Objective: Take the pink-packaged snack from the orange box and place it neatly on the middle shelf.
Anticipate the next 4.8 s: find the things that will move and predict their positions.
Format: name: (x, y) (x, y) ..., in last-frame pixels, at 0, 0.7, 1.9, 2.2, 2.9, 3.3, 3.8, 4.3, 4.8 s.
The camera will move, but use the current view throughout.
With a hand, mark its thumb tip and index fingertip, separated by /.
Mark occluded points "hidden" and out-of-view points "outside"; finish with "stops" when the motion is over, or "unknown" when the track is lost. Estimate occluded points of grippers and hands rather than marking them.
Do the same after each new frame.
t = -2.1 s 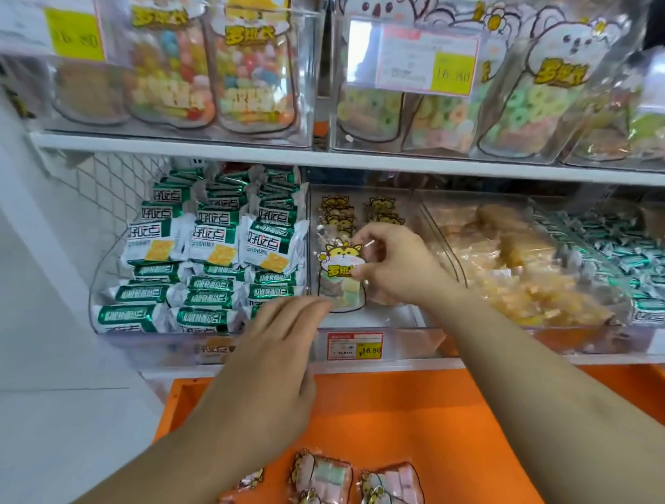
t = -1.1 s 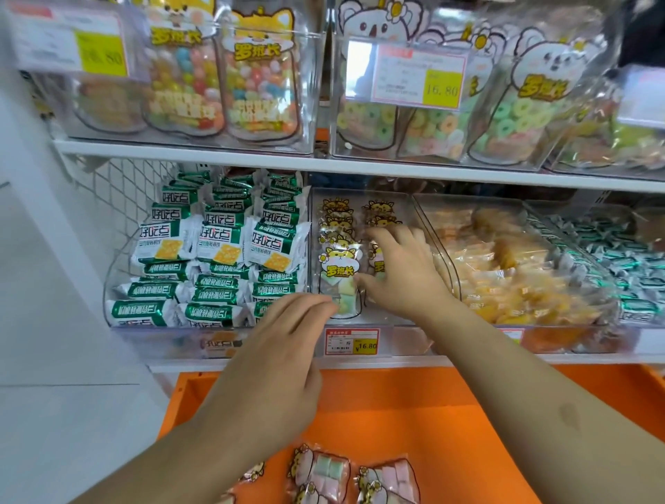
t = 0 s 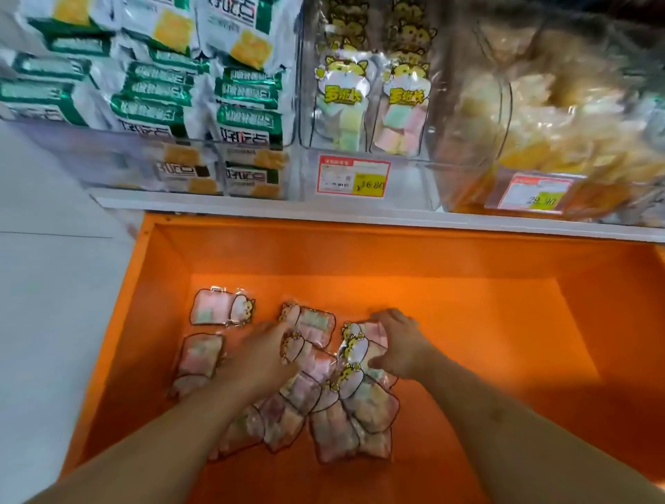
pink marshmallow packet: (311, 357) (316, 338) (273, 198) (269, 175) (259, 176) (273, 181) (294, 166) (269, 156) hidden
pink marshmallow packet: (366, 335) (364, 320) (298, 179) (326, 157) (358, 154) (324, 148) (375, 177) (298, 143) (276, 177)
yellow-green marshmallow packet: (369, 363) (376, 341) (362, 225) (393, 179) (498, 161) (451, 178) (519, 79) (410, 134) (335, 179)
left hand: (303, 362)/(295, 322) (298, 329)/(296, 326) (203, 101)/(248, 102) outside/(303, 46) (286, 121)/(291, 102) (314, 112)/(361, 146) (342, 151)/(348, 106) (330, 128)/(323, 105) (350, 195)/(333, 174)
right hand: (366, 365)/(374, 312) (376, 345)/(383, 325) (347, 223)/(332, 207) (388, 171)/(360, 174) (468, 139)/(447, 142) (424, 140)/(410, 174) (479, 139)/(462, 121) (378, 175)/(449, 94) (345, 228)/(359, 143)

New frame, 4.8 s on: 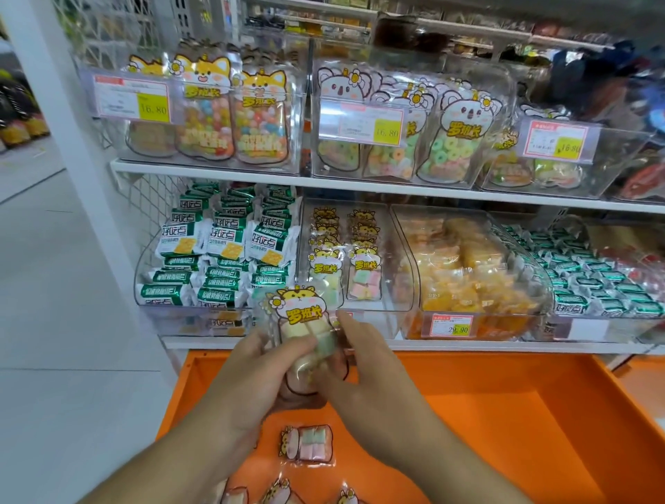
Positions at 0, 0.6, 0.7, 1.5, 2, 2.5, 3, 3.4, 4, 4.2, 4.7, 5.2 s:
pink marshmallow packet: (283, 335) (311, 299) (315, 294) (346, 255) hidden hidden hidden hidden hidden hidden hidden hidden
yellow-green marshmallow packet: (309, 338) (317, 338) (331, 344) (373, 261) (382, 284) (376, 277) (373, 279) (376, 276) (377, 275) (378, 276) (372, 284) (372, 284)
left hand: (318, 343)/(311, 330) (336, 352)/(319, 333) (347, 371)/(335, 332) (338, 316)/(309, 256) (368, 309)/(381, 283) (379, 304)/(372, 304) (382, 295)/(384, 307) (384, 292)/(385, 286) (388, 295)/(386, 284) (387, 299)/(384, 283) (330, 381)/(333, 357) (263, 450)/(249, 427)
right hand: (313, 361)/(316, 326) (355, 324)/(361, 271) (354, 322)/(354, 271) (393, 235)/(397, 235) (392, 256)/(398, 257) (386, 251)/(390, 253) (377, 260)/(375, 251) (390, 272)/(379, 241) (387, 270)/(384, 235) (392, 268)/(392, 234) (384, 349)/(389, 309) (313, 470)/(317, 424)

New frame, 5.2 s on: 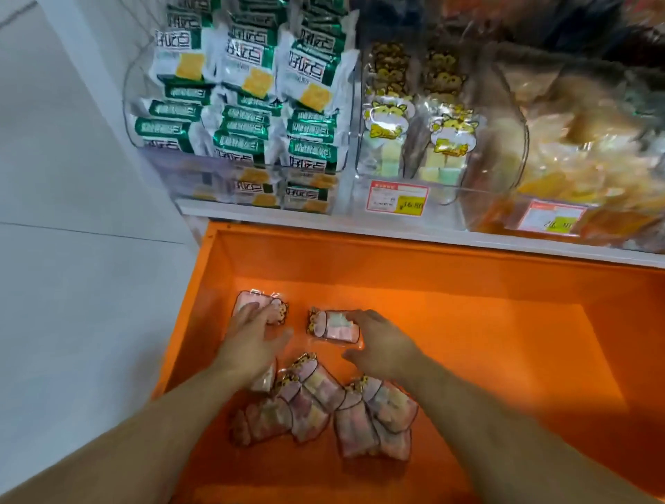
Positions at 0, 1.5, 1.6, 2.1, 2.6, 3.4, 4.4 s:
pink-green marshmallow packet: (260, 308) (321, 277) (310, 261) (328, 220) (345, 205) (363, 197) (371, 149)
pink-green marshmallow packet: (335, 325) (401, 259) (401, 253) (370, 211) (380, 198) (390, 202) (386, 158)
left hand: (293, 329)/(277, 307) (319, 267)/(307, 243) (311, 241)/(305, 225) (329, 144)/(349, 161) (355, 119)/(384, 167) (382, 204)/(389, 169) (356, 162)/(376, 113)
right hand: (342, 352)/(347, 311) (427, 295)/(427, 298) (436, 281)/(434, 285) (394, 224)/(414, 227) (405, 195)/(411, 193) (422, 201)/(457, 193) (385, 147)/(399, 124)

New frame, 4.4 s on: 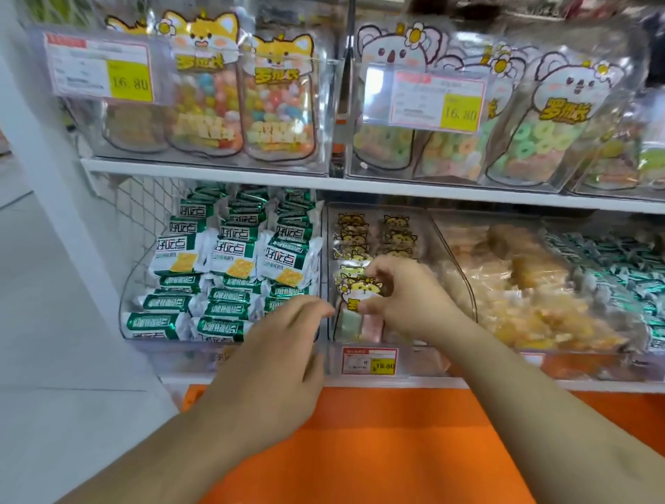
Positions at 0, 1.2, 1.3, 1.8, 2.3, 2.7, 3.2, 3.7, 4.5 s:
pastel marshmallow packet: outside outside outside outside outside outside outside outside (452, 472)
left hand: (327, 340)/(341, 296) (336, 432)/(351, 390) (324, 482)/(334, 440) outside outside outside outside (271, 420)/(304, 404) (342, 420)/(342, 408)
right hand: (357, 304)/(367, 284) (382, 408)/(392, 369) (373, 473)/(385, 432) outside outside outside (374, 503)/(388, 489) (390, 422)/(385, 418) (422, 346)/(408, 353)

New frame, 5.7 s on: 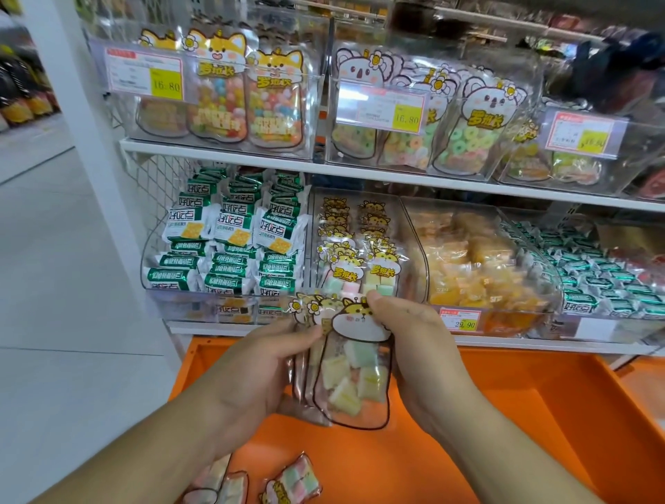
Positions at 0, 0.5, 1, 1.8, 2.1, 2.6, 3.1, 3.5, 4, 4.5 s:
pastel marshmallow packet: (302, 351) (303, 337) (316, 353) (305, 336) (308, 335) hidden hidden hidden hidden hidden
pastel marshmallow packet: (323, 348) (329, 341) (341, 361) hidden hidden hidden hidden hidden hidden hidden
pastel marshmallow packet: (356, 366) (377, 338) (366, 371) (336, 354) (344, 346) (338, 324) (358, 249) (352, 271) (342, 284) (342, 284)
left hand: (329, 334)/(340, 340) (320, 327)/(315, 328) (338, 335)/(341, 327) (331, 377)/(343, 338) (365, 355)/(331, 334) (349, 342)/(330, 320) (354, 265)/(340, 226) (348, 276)/(331, 221) (337, 289)/(336, 257) (333, 290)/(332, 263)
right hand: (368, 290)/(355, 326) (398, 275)/(418, 317) (362, 275)/(350, 273) (340, 311)/(336, 311) (349, 296)/(352, 311) (340, 319)/(351, 296) (362, 255)/(392, 239) (358, 277)/(377, 255) (350, 276)/(364, 263) (356, 266)/(358, 250)

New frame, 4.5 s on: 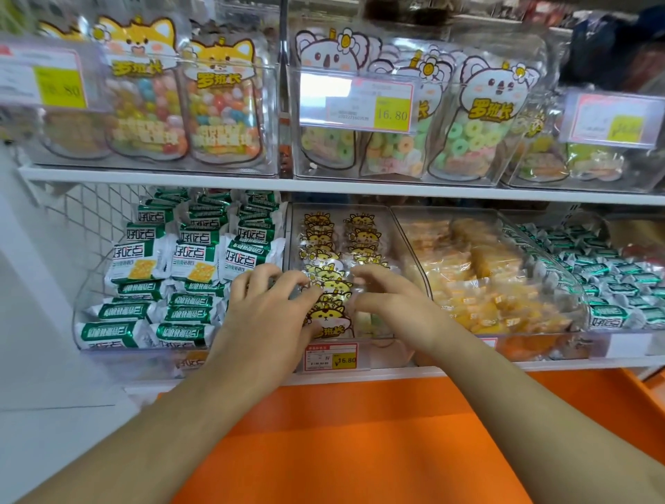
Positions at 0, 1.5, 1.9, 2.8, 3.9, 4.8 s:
pink-green marshmallow packet: outside outside outside outside (319, 458) (287, 422)
left hand: (319, 329)/(315, 295) (322, 324)/(324, 289) (268, 494)/(272, 464) outside/(220, 497) (214, 469)/(220, 424) (286, 472)/(277, 436)
right hand: (344, 299)/(346, 277) (358, 322)/(366, 291) (302, 503)/(308, 462) outside (318, 487)/(337, 423) (264, 434)/(300, 422)

